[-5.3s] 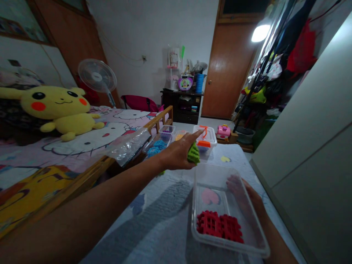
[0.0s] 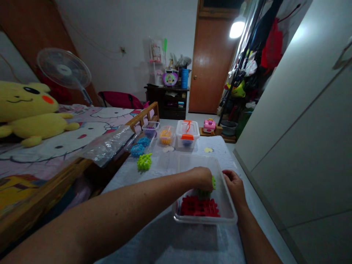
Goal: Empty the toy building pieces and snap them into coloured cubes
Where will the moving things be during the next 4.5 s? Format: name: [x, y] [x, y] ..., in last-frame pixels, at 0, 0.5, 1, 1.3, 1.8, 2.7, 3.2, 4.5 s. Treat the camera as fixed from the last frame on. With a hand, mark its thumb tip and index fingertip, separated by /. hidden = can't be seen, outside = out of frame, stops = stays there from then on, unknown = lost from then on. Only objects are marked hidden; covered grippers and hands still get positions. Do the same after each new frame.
stack of lime green building pieces: [144, 162] [144, 162] [144, 162] [145, 161] [147, 160] [145, 161] [146, 160] [154, 173]

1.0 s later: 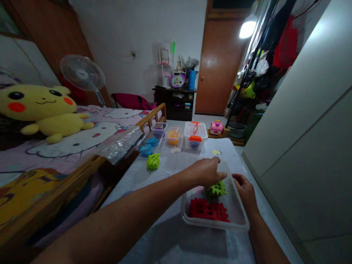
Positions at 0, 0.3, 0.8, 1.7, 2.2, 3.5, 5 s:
stack of lime green building pieces: [153, 162] [154, 161] [155, 160] [153, 161] [154, 160] [162, 173] [206, 178]

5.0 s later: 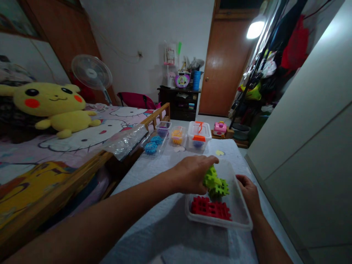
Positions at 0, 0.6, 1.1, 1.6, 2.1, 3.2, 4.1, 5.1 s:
stack of lime green building pieces: [210, 177] [211, 188] [210, 188] [212, 189] [210, 189] hidden [214, 194] [201, 186]
left hand: [206, 188]/[215, 161] [199, 196]/[209, 185] [201, 197]/[207, 183] [199, 197]/[208, 184] [202, 192]/[206, 186] [224, 198]/[222, 182] [224, 196]/[228, 169] [177, 186]/[182, 182]

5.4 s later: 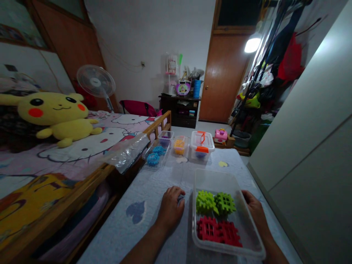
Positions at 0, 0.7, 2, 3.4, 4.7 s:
large clear plastic bin: [224, 212] [223, 213] [230, 209] [228, 151] [229, 151]
stack of green square building pieces: [225, 204] [225, 204] [231, 199] [232, 150] [231, 149]
stack of lime green building pieces: [206, 203] [206, 203] [213, 196] [221, 149] [222, 148]
right hand: [236, 196]/[233, 193] [236, 197]/[232, 193] [255, 218]/[253, 200] [242, 150]/[241, 148] [225, 179]/[227, 175]

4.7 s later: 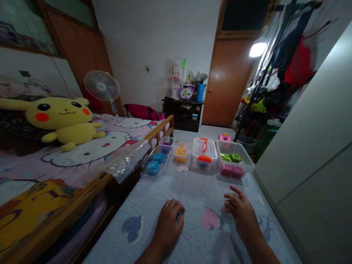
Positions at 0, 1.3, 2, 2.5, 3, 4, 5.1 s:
clear plastic clamshell box: [157, 163] [157, 163] [157, 163] [155, 167] [181, 208] [189, 207] [191, 220]
blue building pieces: [156, 164] [156, 164] [156, 162] [154, 166] [179, 202] [187, 204] [190, 220]
left hand: [180, 219]/[185, 216] [181, 216]/[186, 214] [158, 167]/[160, 171] [155, 171]/[156, 173] [166, 213]/[160, 223] [170, 223]/[169, 214] [172, 235]/[165, 198]
right hand: [229, 195]/[231, 189] [208, 216]/[204, 214] [207, 215]/[205, 215] [207, 216]/[204, 214] [212, 211]/[207, 207] [211, 209]/[211, 203] [219, 211]/[219, 203]

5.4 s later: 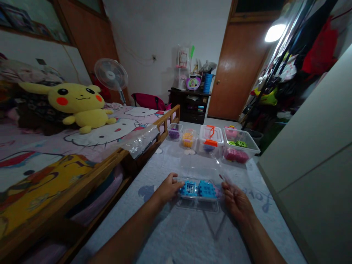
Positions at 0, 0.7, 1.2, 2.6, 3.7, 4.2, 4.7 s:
clear plastic clamshell box: [199, 186] [185, 173] [191, 177] [194, 185] [192, 188] [164, 162] [164, 158]
blue building pieces: [198, 190] [186, 174] [193, 179] [204, 205] stops
left hand: [183, 182]/[179, 176] [176, 178]/[177, 171] [183, 190]/[177, 175] [177, 178]/[171, 167] [176, 174]/[174, 169] [156, 156]/[155, 158] [154, 156]/[155, 160]
right hand: [226, 185]/[225, 177] [230, 184]/[230, 175] [230, 184]/[231, 176] [217, 179]/[216, 176] [214, 183]/[213, 182] [228, 178]/[228, 175] [227, 180]/[227, 177]

